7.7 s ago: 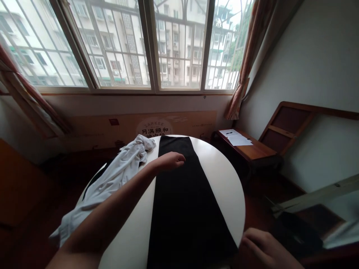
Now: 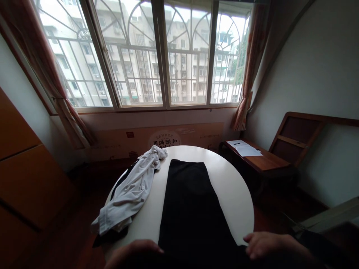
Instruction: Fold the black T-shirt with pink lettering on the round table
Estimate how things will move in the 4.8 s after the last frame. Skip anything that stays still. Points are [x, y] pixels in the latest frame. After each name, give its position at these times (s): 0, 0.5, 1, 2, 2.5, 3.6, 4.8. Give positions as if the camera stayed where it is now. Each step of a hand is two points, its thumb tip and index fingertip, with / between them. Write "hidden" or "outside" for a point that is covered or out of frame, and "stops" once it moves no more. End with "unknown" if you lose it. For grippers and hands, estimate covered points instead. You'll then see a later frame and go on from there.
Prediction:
black T-shirt: [193, 202] [194, 198] [191, 187] [190, 186] [191, 182] [192, 185] [188, 183]

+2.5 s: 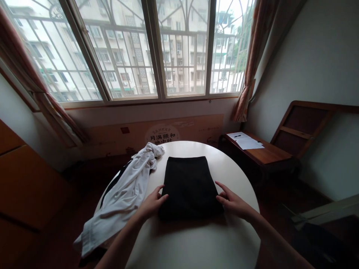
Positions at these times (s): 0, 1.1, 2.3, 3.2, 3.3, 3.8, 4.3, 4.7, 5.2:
left hand: [169, 194]/[165, 186] [168, 203]/[170, 190] [200, 183]/[200, 173] [200, 183]/[200, 173] [200, 183]/[200, 172] [200, 183]/[200, 172] [200, 183]/[198, 172] [199, 175]/[202, 174] [209, 182]/[205, 174]
right hand: [217, 195]/[215, 181] [224, 202]/[220, 192] [216, 207]/[212, 198] [216, 205]/[206, 199] [215, 206]/[207, 200] [208, 195]/[204, 189] [212, 210]/[207, 198] [209, 212]/[212, 209] [216, 205]/[213, 200]

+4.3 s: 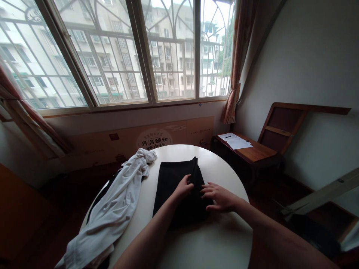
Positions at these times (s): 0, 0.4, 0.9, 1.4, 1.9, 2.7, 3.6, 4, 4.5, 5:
black T-shirt: [179, 193] [181, 192] [183, 192] [182, 193] [182, 193] [184, 196] [231, 161] [270, 182] [225, 170] [220, 168]
left hand: [194, 186]/[192, 175] [193, 178]/[196, 178] [203, 185]/[199, 177] [202, 184]/[197, 175] [211, 214]/[206, 195] [167, 174]/[166, 173] [201, 153]/[207, 135] [227, 175]/[233, 155] [201, 155]/[199, 146] [197, 156]/[195, 148]
right hand: [207, 213]/[201, 201] [204, 215]/[206, 212] [211, 208]/[207, 203] [217, 200]/[215, 193] [189, 175]/[188, 168] [192, 171]/[192, 168] [253, 147]/[267, 127] [272, 149]/[272, 132] [223, 147]/[221, 137] [219, 150]/[222, 142]

